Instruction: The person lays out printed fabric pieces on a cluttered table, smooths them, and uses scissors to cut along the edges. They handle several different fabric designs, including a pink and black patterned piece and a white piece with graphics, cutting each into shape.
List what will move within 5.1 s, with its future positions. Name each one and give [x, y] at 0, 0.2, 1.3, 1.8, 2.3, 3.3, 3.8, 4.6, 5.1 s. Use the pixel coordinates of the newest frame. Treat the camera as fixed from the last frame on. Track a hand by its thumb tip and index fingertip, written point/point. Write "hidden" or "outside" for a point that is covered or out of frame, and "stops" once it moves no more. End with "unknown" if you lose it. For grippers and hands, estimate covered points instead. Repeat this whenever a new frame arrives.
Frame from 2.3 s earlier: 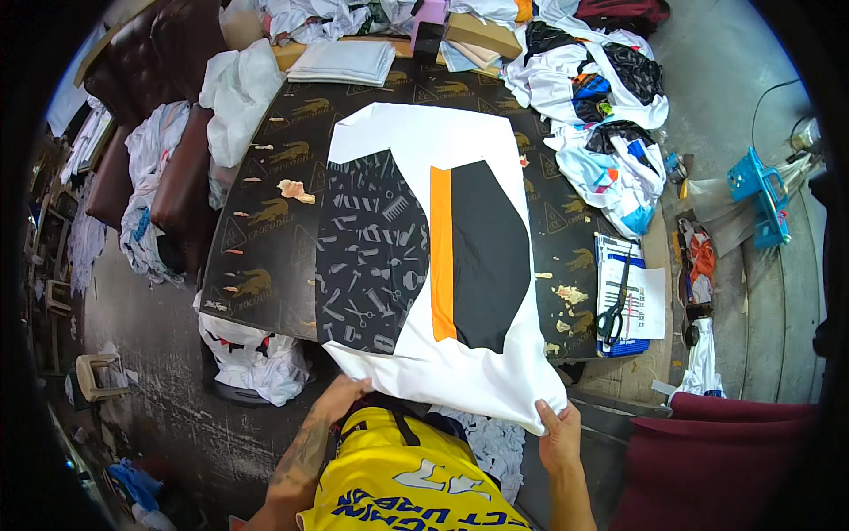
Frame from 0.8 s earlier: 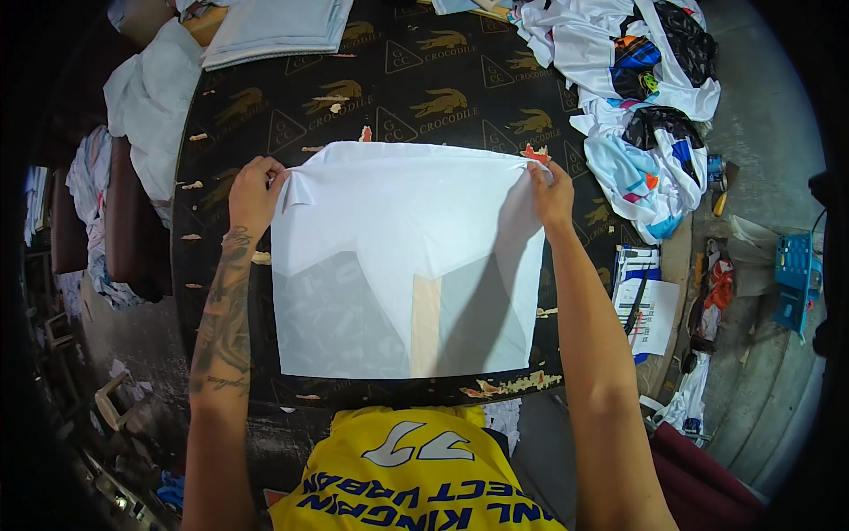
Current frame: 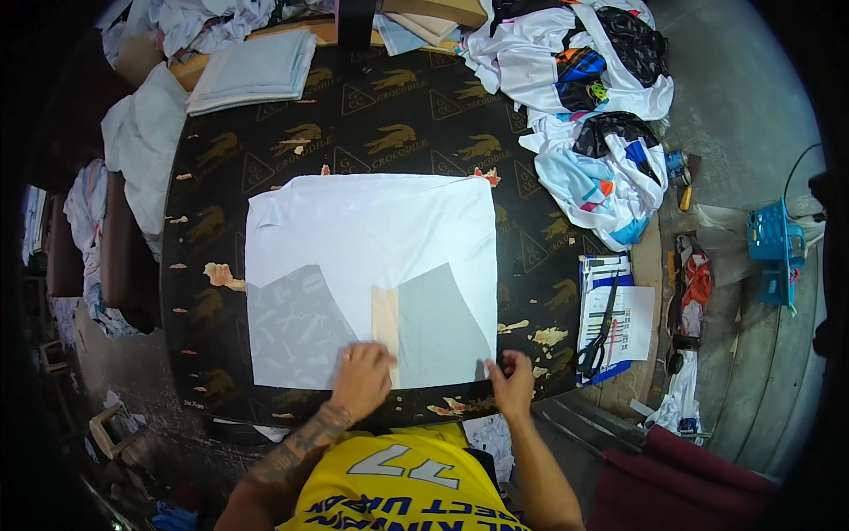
white fabric with dark panels and blue stripe: [625, 145] [625, 145] [628, 151] [783, 400] [503, 471] [379, 491] [409, 495] [362, 244] [369, 261]
left hand: [379, 368]/[384, 352] [317, 372]/[308, 357] [354, 366]/[353, 358] [653, 365]/[683, 268] [334, 473]/[337, 451] [228, 499]/[224, 473] [135, 482]/[98, 428] [193, 360]/[189, 356] [255, 347]/[248, 343]
right hand: [488, 362]/[501, 355] [488, 366]/[498, 366] [648, 178]/[651, 180] unknown

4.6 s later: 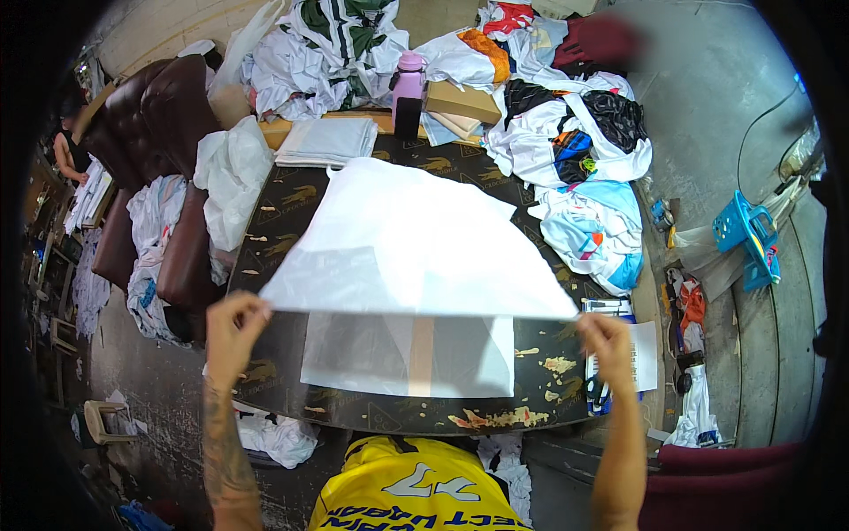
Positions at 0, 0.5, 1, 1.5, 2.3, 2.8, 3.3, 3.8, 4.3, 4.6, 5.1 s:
white fabric with dark panels and blue stripe: [414, 248] [410, 295] [414, 304] [411, 301] [408, 303] [412, 287] [406, 288] [410, 287] [412, 309] stops
left hand: [266, 313]/[262, 313] [302, 352]/[296, 348] [352, 227]/[346, 211] [355, 230]/[347, 225] [347, 201]/[341, 199] [457, 257]/[459, 245] [292, 351]/[284, 350] [292, 345]/[279, 333] [304, 373]/[295, 366] [299, 375]/[291, 369] [302, 379]/[294, 374]
right hand: [578, 324]/[575, 321] [509, 369]/[518, 362] [491, 248]/[494, 237] [500, 250]/[504, 245] [486, 213]/[490, 211] [502, 369]/[507, 379] [508, 362]/[516, 368] [531, 344]/[534, 348] [521, 383]/[525, 387] [522, 384]/[525, 388] [517, 390]/[520, 392]

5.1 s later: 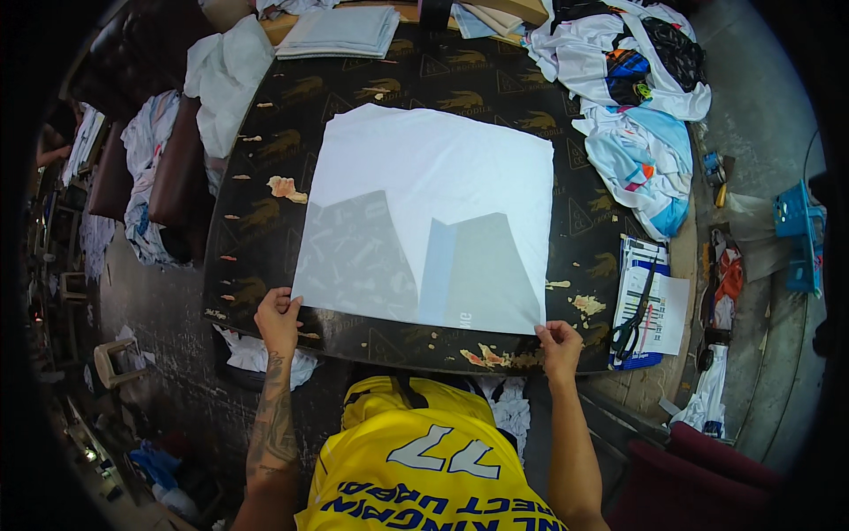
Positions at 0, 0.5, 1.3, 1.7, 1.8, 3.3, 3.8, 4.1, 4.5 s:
large dark scissors: [634, 323] [634, 323] [632, 317] [630, 321] [632, 335] [516, 372] [536, 360] [538, 348] [540, 348]
left hand: [298, 298]/[290, 292] [292, 298]/[284, 293] [488, 335]/[490, 324] [485, 237]/[488, 221] [485, 206]/[489, 192] [493, 340]/[507, 331] stops
right hand: [539, 326]/[542, 330] [543, 324]/[545, 325] [610, 338]/[630, 327] [614, 335]/[622, 338] [612, 348]/[615, 355] [490, 414]/[500, 427] [521, 405]/[544, 412] [534, 402]/[554, 401] [541, 401]/[550, 404]

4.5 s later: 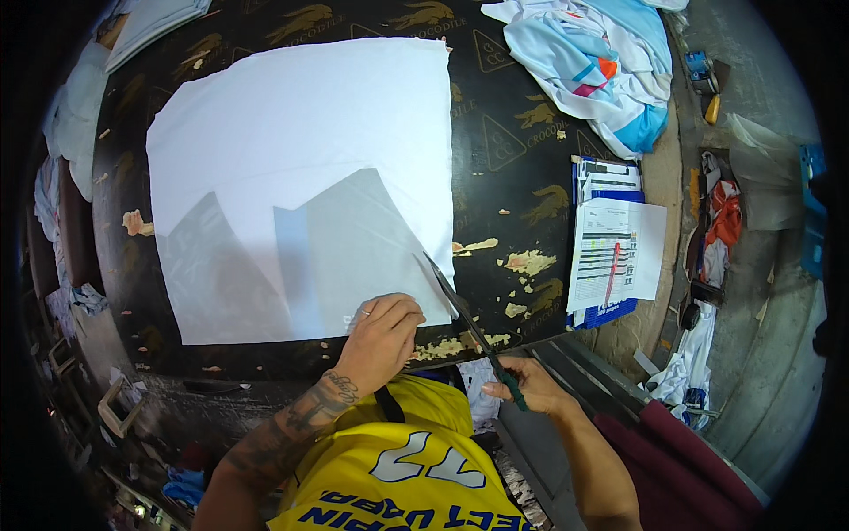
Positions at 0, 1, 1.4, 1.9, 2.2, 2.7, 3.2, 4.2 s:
large dark scissors: [471, 324] [428, 274] [413, 261] [475, 221] [426, 149] [423, 145] [397, 160] [425, 376]
left hand: [411, 333]/[421, 320] [411, 340]/[420, 325] [412, 342]/[419, 322] [401, 257]/[392, 224] [406, 255]/[392, 222] [419, 255]/[395, 221] [419, 254]/[396, 221] [286, 326]/[281, 315]
right hand: [479, 390]/[497, 383] [431, 349]/[461, 351] [401, 324]/[430, 330] [532, 264]/[548, 245] [502, 168]/[505, 136] [505, 160]/[506, 127] [474, 181]/[489, 137] [454, 438]/[488, 421]

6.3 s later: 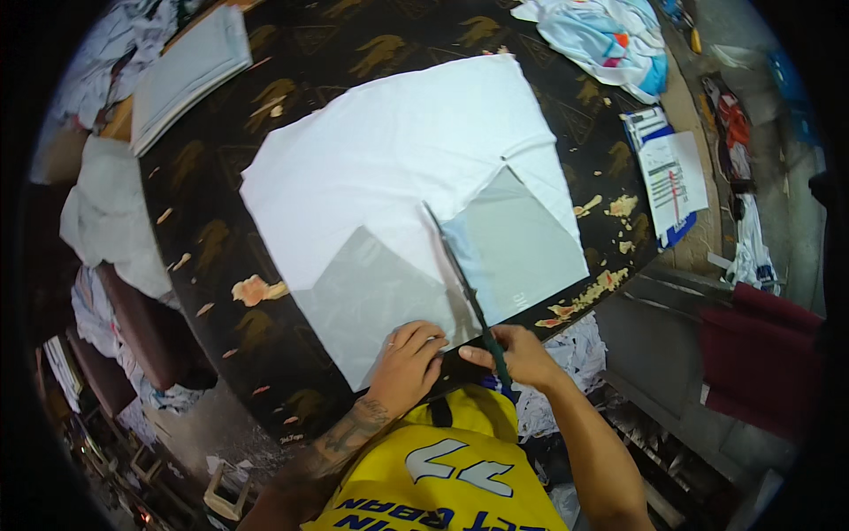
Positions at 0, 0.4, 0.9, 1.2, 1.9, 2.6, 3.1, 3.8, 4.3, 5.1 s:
large dark scissors: [471, 299] [528, 346] [527, 380] [503, 365] [496, 348] [487, 314] [454, 295] [456, 283] [416, 171] [394, 199]
left hand: [436, 361]/[443, 344] [325, 224]/[329, 205] [438, 342]/[435, 336] [455, 339]/[448, 333] [461, 333]/[458, 328] [466, 339]/[463, 335] [461, 358]/[461, 344] [463, 337]/[459, 313] [425, 277]/[397, 259] [437, 273]/[402, 251]
right hand: [462, 355]/[491, 364] [537, 388]/[549, 395] [537, 420]/[545, 412] [504, 403]/[508, 390] [495, 391]/[502, 379] [508, 374]/[533, 356] [468, 357]/[495, 345] [479, 324]/[505, 330] [477, 172]/[472, 138] [455, 203]/[457, 149]

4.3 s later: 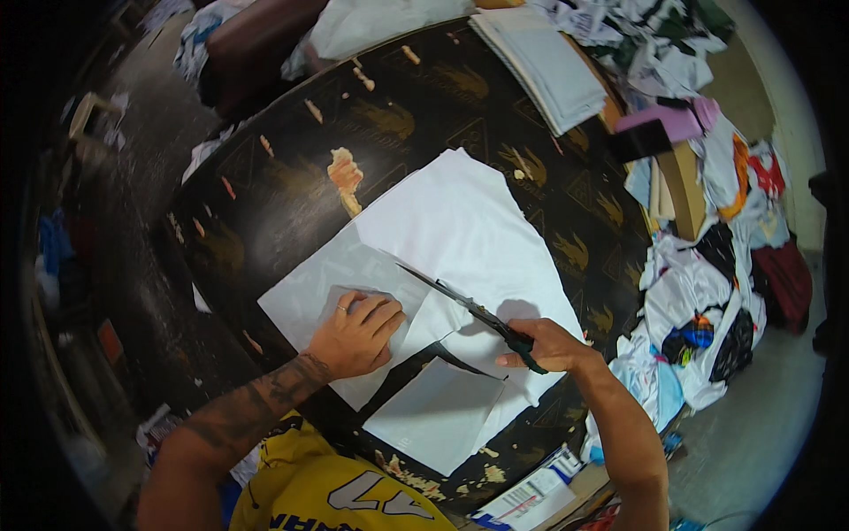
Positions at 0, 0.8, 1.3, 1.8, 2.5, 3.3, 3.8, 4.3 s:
white fabric with dark panels and blue stripe: [471, 239] [471, 239] [471, 239] [550, 377] hidden hidden hidden hidden
large dark scissors: [475, 309] [450, 298] [431, 290] [506, 506] [495, 471] [494, 484] stops
cut fabric panels with stripe: [438, 412] [438, 412] [438, 412] [438, 412] [438, 412] [438, 412] [501, 384] [574, 453]
cut fabric panels with tool pattern: hidden hidden [338, 301] [338, 301] [345, 288] [373, 273] [465, 354] [567, 454]
left hand: [384, 344]/[397, 316] [390, 353]/[405, 319] [391, 349]/[405, 313] [500, 423]/[501, 415] [427, 324]/[446, 296] [361, 264]/[358, 245] [483, 338]/[479, 310] [566, 434]/[576, 409]
right hand: [495, 364]/[516, 348] [468, 358]/[509, 344] [430, 347]/[477, 350] [472, 505]/[469, 514] [463, 486]/[477, 489] [461, 416]/[487, 402] [443, 458]/[468, 453] [476, 462]/[494, 454]

